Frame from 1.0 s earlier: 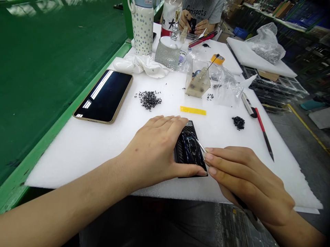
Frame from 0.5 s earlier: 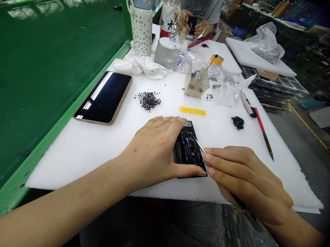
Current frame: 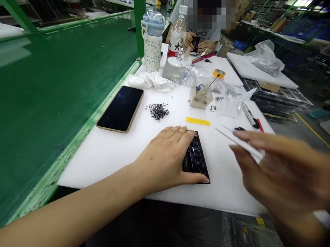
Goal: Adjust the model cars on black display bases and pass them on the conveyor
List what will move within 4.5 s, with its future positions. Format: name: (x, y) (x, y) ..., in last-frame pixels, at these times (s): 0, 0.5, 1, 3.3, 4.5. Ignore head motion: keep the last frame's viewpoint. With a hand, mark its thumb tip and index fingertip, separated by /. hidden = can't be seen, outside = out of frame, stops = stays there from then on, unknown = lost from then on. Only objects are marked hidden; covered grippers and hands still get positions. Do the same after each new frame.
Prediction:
metal tweezers: (245, 145) (181, 106) (211, 100) (257, 84) (231, 109)
left hand: (208, 182)/(194, 132) (208, 181)/(192, 136) (204, 151)/(191, 132) (178, 122)/(176, 132) (181, 128)/(179, 137)
right hand: (232, 149)/(249, 137) (165, 115)/(169, 112) (186, 106)/(196, 102) (222, 90)/(231, 86) (208, 113)/(215, 112)

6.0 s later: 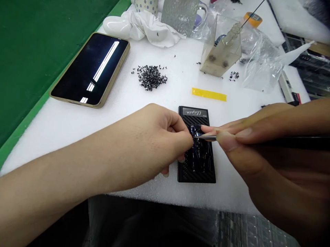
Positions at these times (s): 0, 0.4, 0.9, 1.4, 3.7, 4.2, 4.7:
black model car on display base: (197, 147) (198, 147) (202, 148) (205, 146) hidden hidden hidden
metal tweezers: (266, 141) (269, 142) (277, 143) (281, 141) hidden hidden hidden
left hand: (189, 141)/(185, 157) (191, 144)/(186, 156) (191, 145)/(188, 152) (188, 142)/(188, 150) outside outside unknown

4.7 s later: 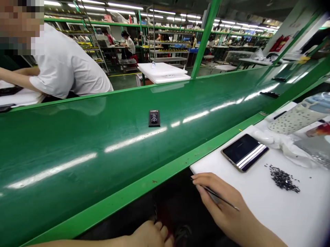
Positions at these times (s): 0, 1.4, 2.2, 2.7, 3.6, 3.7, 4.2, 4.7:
metal tweezers: (217, 195) (207, 184) (208, 185) (204, 184) (207, 185) stops
right hand: (205, 188)/(199, 185) (200, 181)/(192, 177) (199, 183)/(193, 177) (198, 181)/(190, 178) stops

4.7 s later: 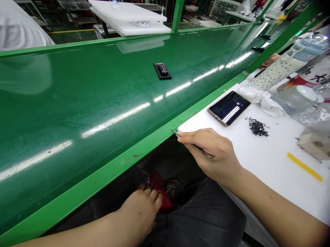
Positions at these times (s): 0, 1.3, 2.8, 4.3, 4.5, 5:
left hand: (156, 223)/(160, 199) (237, 204)/(212, 198) (235, 99)/(226, 87) (235, 107)/(221, 93) (233, 100)/(220, 90) (233, 94)/(219, 89)
right hand: (185, 143)/(179, 142) (185, 154)/(179, 152) (185, 160)/(183, 161) stops

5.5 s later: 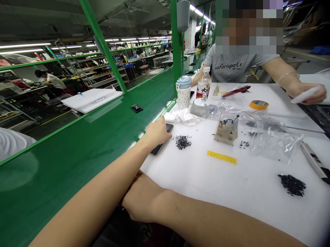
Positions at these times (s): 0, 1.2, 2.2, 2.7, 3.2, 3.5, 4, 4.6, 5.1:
metal tweezers: hidden (127, 187) (129, 179) (131, 177) (133, 180) (131, 181) (134, 179) (133, 182) (129, 182)
left hand: (171, 136)/(164, 123) (103, 188)/(110, 185) (103, 191)/(114, 184) (100, 195)/(118, 183) (102, 194)/(120, 183) (101, 194)/(118, 186) (104, 197)/(122, 185) stops
right hand: (128, 205)/(125, 205) (124, 192)/(116, 192) (125, 184)/(121, 183) (127, 181)/(122, 179) (130, 183)/(121, 184) (128, 182)/(118, 184) (130, 183)/(123, 176) (129, 185)/(121, 184) (126, 185)/(117, 188)

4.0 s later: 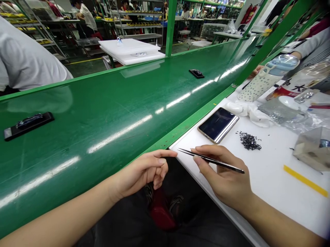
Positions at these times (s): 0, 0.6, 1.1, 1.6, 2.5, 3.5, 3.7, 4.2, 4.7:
metal tweezers: (211, 161) (211, 163) (209, 162) (210, 164) (210, 164) (210, 165) (210, 165) (211, 171) (211, 168)
right hand: (196, 160)/(197, 151) (196, 163)/(194, 159) (197, 162)/(193, 163) (196, 164)/(194, 163) (197, 163)/(193, 165) (197, 163)/(193, 164) (197, 163)/(193, 165) (198, 169)/(191, 171) (199, 166)/(194, 169)

